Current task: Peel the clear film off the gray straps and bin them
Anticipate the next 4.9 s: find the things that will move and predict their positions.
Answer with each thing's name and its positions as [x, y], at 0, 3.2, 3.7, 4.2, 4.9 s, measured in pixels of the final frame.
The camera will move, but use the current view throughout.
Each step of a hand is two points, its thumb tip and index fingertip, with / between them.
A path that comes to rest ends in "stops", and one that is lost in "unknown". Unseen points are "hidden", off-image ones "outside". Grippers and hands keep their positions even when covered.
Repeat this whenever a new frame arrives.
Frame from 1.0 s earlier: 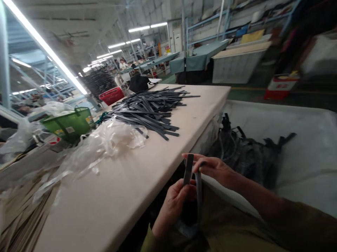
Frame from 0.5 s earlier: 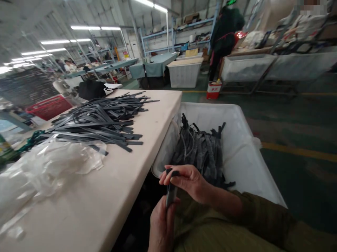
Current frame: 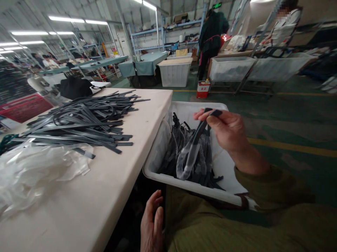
bunch of gray straps: hidden [122, 139] [146, 169] [138, 185] [125, 203]
right hand: [206, 118]/[199, 120] [114, 139]/[117, 142] unknown

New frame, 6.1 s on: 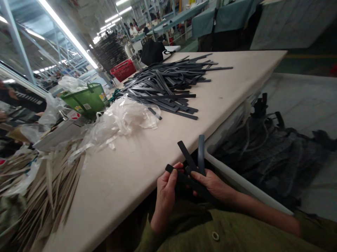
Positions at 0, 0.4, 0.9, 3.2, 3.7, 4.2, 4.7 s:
bunch of gray straps: [197, 182] [201, 170] [210, 163] [214, 183] [215, 184] [204, 181] [236, 185]
clear film sleeve: [164, 143] hidden hidden [157, 144] [163, 145] stops
left hand: [176, 169]/[180, 164] [186, 159]/[192, 165] [152, 121]/[153, 122] [170, 163]/[171, 166] [176, 163]/[178, 164] [184, 165]/[185, 167] [192, 169]/[196, 168]
right hand: [190, 169]/[190, 181] [194, 178]/[193, 182] [202, 161]/[195, 169] [208, 188]/[217, 199] [207, 185]/[212, 193] [202, 180]/[201, 184] [219, 193]/[225, 207]

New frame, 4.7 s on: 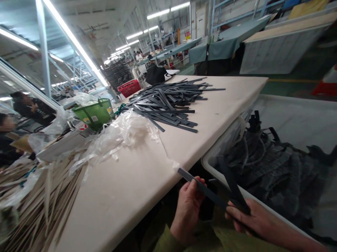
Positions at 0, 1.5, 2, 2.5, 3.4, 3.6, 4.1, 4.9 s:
bunch of gray straps: [237, 196] hidden hidden hidden [301, 232] outside [294, 168] [305, 178]
gray strap: [206, 192] hidden [218, 183] [227, 187] [213, 180] [228, 208] [229, 238] [256, 200]
clear film sleeve: [166, 154] hidden [188, 155] [198, 163] [200, 166] [224, 203] [229, 244] [255, 204]

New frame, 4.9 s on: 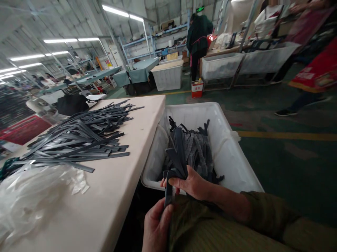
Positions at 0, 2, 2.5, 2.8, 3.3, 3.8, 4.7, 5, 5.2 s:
bunch of gray straps: [179, 161] [150, 190] [120, 241] [127, 231] [148, 208] [154, 199] [108, 210] [110, 219] [113, 219]
clear film sleeve: hidden hidden hidden hidden hidden [78, 187] [70, 218] [83, 212] [87, 207]
right hand: [167, 180]/[163, 186] [164, 206]/[170, 206] outside [124, 250]/[138, 251] [141, 219]/[153, 224] [148, 205]/[156, 216] [101, 224]/[113, 223] [106, 227]/[118, 226] [111, 224]/[119, 226]

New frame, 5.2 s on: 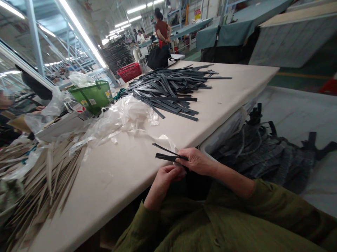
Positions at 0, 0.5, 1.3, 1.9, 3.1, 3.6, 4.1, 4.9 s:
bunch of gray straps: [178, 158] [203, 163] [207, 175] [202, 172] [198, 168] [203, 178] stops
clear film sleeve: [164, 139] [169, 157] [157, 137] [160, 137] [156, 151] [149, 152] [139, 153] [156, 149]
left hand: [181, 167]/[184, 171] [174, 157]/[174, 161] [176, 156]/[175, 158] [179, 156]/[180, 157] [188, 163]/[189, 163] [188, 167]/[192, 166] [184, 169]/[188, 166] [198, 177]/[204, 177]
right hand: [176, 160]/[181, 166] [198, 165]/[200, 176] [205, 176]/[207, 185] [204, 174]/[200, 175] [198, 172]/[198, 178] [210, 178]/[216, 191] [212, 186]/[219, 202] [209, 183]/[219, 195]

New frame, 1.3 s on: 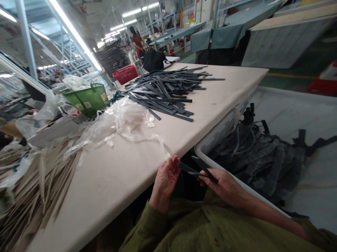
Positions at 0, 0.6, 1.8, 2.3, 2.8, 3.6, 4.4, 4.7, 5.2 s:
bunch of gray straps: [203, 175] [198, 173] [194, 169] [199, 178] [197, 181] [199, 181] [190, 173] [190, 174] [194, 178]
clear film sleeve: [153, 139] [156, 139] [151, 153] [145, 154] [134, 156] [151, 151] [150, 145] [151, 145] [157, 144]
left hand: [172, 157]/[171, 160] [175, 157]/[176, 158] [183, 164]/[184, 164] [183, 168]/[188, 166] [180, 170]/[183, 167] [192, 178]/[199, 177] [190, 172]/[197, 172] [184, 166]/[188, 167] [186, 167]/[190, 169]
right hand: [200, 176]/[203, 185] [199, 174]/[196, 176] [194, 173]/[194, 178] [205, 178]/[212, 191] [207, 186]/[214, 201] [204, 183]/[214, 195] [196, 178]/[205, 190] [201, 179]/[208, 193] [215, 193]/[227, 205]

